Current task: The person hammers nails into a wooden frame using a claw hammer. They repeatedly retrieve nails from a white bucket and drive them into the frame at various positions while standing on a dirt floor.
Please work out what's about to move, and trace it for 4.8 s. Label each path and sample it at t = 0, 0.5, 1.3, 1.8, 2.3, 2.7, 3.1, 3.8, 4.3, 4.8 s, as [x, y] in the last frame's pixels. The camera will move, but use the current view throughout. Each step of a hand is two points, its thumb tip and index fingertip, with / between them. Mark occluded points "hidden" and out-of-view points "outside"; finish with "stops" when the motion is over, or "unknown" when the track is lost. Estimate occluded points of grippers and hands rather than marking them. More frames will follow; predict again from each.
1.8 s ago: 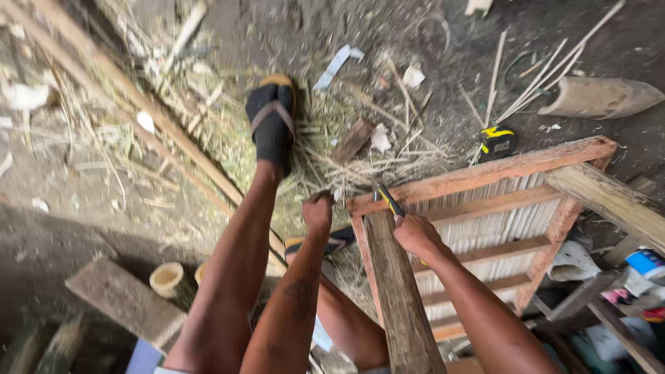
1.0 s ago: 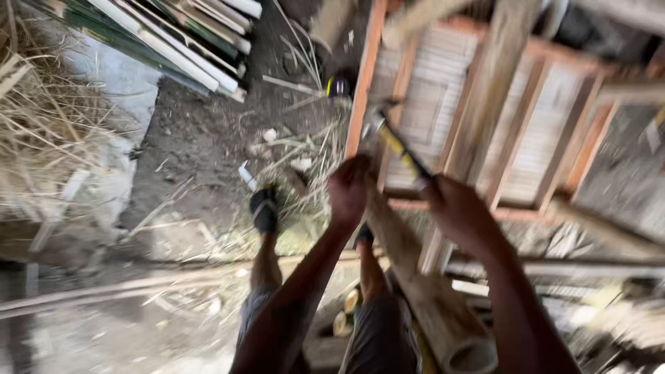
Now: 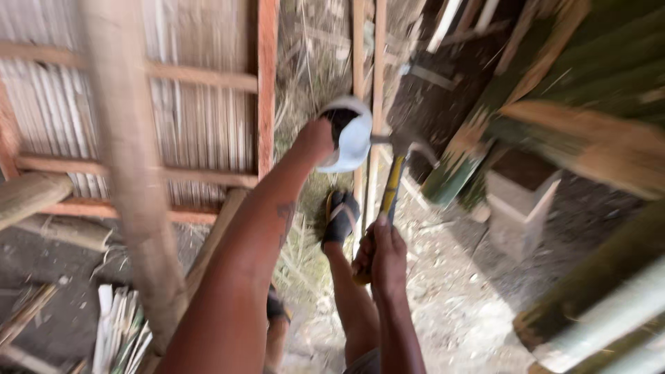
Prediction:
claw hammer with yellow and black handle: [392, 189] [422, 170] [385, 260] [377, 311] [407, 342] [379, 322] [355, 298] [315, 268] [303, 237] [322, 232]
small bunch of nails: hidden hidden [312, 187] [375, 230] [346, 349] [317, 315] [310, 285] [299, 211] [276, 186] [274, 190]
left hand: [326, 142]/[325, 137] [339, 130]/[336, 129] [310, 196]/[311, 196] [368, 242]/[359, 243] [351, 357]/[340, 358] [332, 322]/[338, 311] [304, 292]/[301, 284] [296, 218]/[295, 211] [276, 192]/[273, 188] [273, 198]/[268, 194]
right hand: [384, 220]/[376, 242] [413, 198]/[405, 214] [374, 278]/[362, 289] [368, 329]/[359, 344] [373, 360]/[373, 358] [348, 333]/[350, 332] [329, 301]/[326, 306] [307, 277]/[305, 280] [296, 249]/[289, 255] [319, 241]/[310, 251]

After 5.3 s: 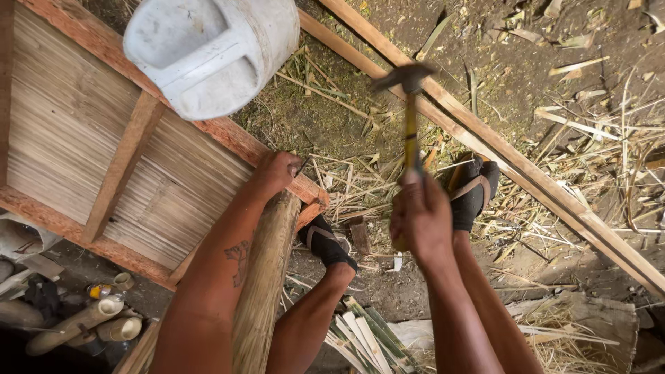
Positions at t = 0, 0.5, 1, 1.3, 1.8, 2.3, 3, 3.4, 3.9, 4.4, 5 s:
claw hammer with yellow and black handle: [410, 140] [554, 126] [405, 152] [577, 121] [496, 146] [333, 207] [564, 152] [545, 136] [321, 213] [384, 183] [464, 140]
small bunch of nails: [288, 156] [277, 152] [267, 147] [248, 143] [263, 125] [251, 138] [240, 145] [252, 142] [268, 141] [311, 165] [312, 168]
steel nail: [302, 164] [291, 173] [291, 173] [291, 173] [291, 173] [291, 173] [291, 173] hidden hidden hidden hidden
left hand: [294, 166]/[302, 158] [245, 143]/[251, 138] [268, 158]/[270, 149] [252, 152]/[252, 141] [265, 132]/[264, 141] [256, 133]/[257, 135] [246, 139]/[244, 146] [261, 136]/[259, 135] [278, 143]/[275, 147] [315, 174]/[310, 171] [314, 174]/[311, 172]
right hand: [401, 174]/[390, 187] [477, 178]/[442, 186] [388, 167]/[384, 187] [459, 152]/[430, 161] [409, 154]/[393, 164] [396, 167]/[390, 187] [506, 162]/[475, 163] [486, 187]/[457, 193] [474, 167]/[470, 173] [391, 199]/[383, 219] [433, 182]/[409, 191]

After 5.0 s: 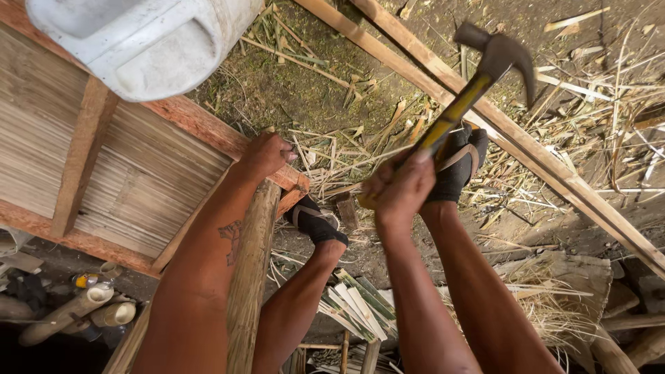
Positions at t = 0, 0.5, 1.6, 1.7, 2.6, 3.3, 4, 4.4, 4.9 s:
claw hammer with yellow and black handle: [449, 119] [367, 148] [449, 114] [610, 118] [540, 157] [423, 123] [497, 141] [408, 183] [327, 218]
left hand: [293, 158]/[290, 155] [240, 154]/[249, 139] [228, 160]/[230, 153] [225, 160]/[227, 153] [235, 166]/[237, 162] [234, 173]/[237, 169] [219, 168]/[218, 168] [226, 176]/[226, 170] [197, 168]/[208, 168]
right hand: [416, 165]/[391, 175] [472, 143]/[459, 152] [468, 125]/[468, 127] [486, 121]/[486, 122] [474, 136]/[472, 141] [452, 147]/[438, 160] [411, 174]/[393, 189] [391, 205]/[370, 220] [340, 232]/[339, 258]

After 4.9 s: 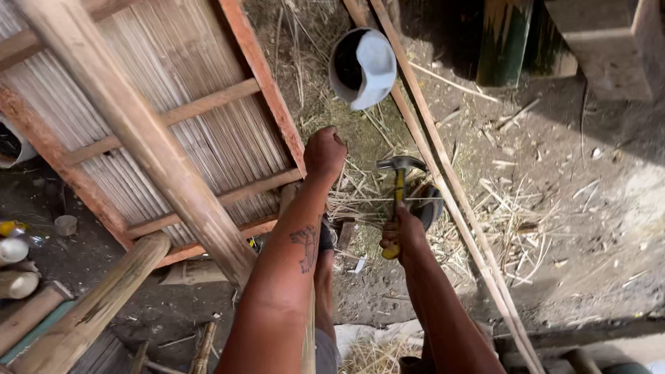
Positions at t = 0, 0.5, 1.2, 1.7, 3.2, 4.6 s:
claw hammer with yellow and black handle: [399, 197] [441, 90] [432, 71] [442, 69] [402, 24] [384, 22]
left hand: [336, 144]/[336, 147] [359, 74]/[359, 71] [362, 67]/[360, 67] [366, 74]/[367, 81] [348, 70]/[345, 80] [360, 80]/[362, 82]
right hand: [402, 208]/[398, 222] [443, 101]/[431, 113] [437, 82]/[426, 94] [441, 76]/[434, 89] [394, 57]/[399, 76] [372, 70]/[380, 66]

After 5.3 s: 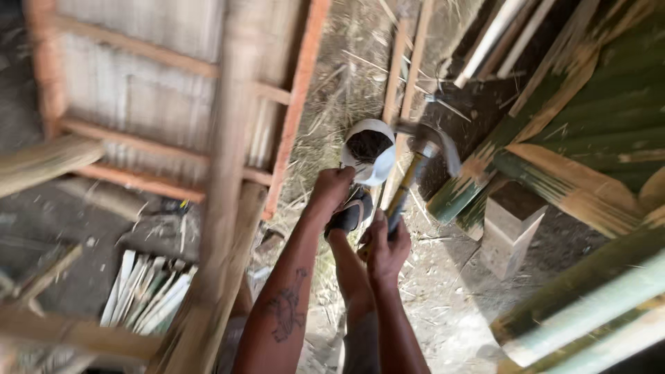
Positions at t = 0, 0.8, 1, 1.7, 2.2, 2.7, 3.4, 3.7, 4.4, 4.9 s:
claw hammer with yellow and black handle: [405, 189] outside outside outside hidden outside outside [58, 242] [77, 222] [77, 240]
handful of nails: hidden outside outside outside outside outside outside [98, 213] [114, 168] [116, 166]
left hand: [352, 166]/[348, 183] outside outside outside outside outside outside [88, 213]/[97, 214] [105, 169]/[113, 167] [112, 168]/[115, 167]
right hand: [380, 206]/[377, 216] outside outside outside unknown

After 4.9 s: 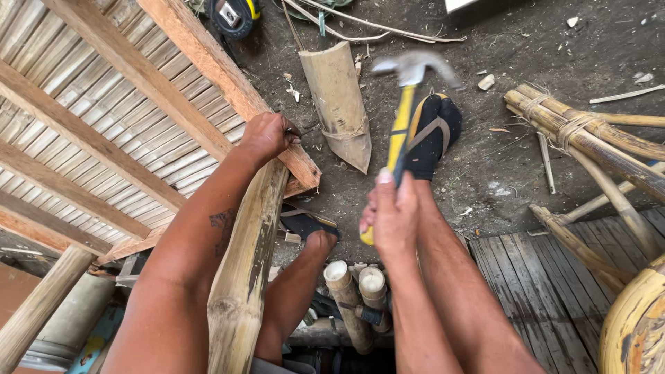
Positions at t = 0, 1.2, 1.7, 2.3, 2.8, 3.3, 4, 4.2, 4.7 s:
claw hammer with yellow and black handle: [399, 137] [504, 109] [605, 114] [327, 191] [356, 175] [350, 186] [435, 163] [409, 165] [372, 150]
pointed split bamboo piece: [337, 104] [337, 104] [337, 104] [337, 104] [337, 104] [337, 104] [357, 197] [364, 215] [355, 235]
handful of nails: [292, 132] hidden hidden hidden hidden [257, 140] [298, 160] [310, 166] [341, 181]
left hand: [298, 134]/[299, 131] [269, 176]/[246, 175] [266, 175]/[246, 177] [265, 175]/[247, 176] [264, 177]/[247, 177] [254, 146]/[253, 135] [361, 183]/[347, 168] [357, 186]/[360, 177] [345, 158]/[361, 147]
right hand: [382, 175]/[377, 186] [420, 183]/[413, 188] [403, 184]/[398, 188] [332, 200]/[332, 208] [349, 204]/[348, 203] [333, 209]/[334, 223] [416, 182]/[414, 193] [384, 188]/[395, 192] [343, 182]/[354, 176]

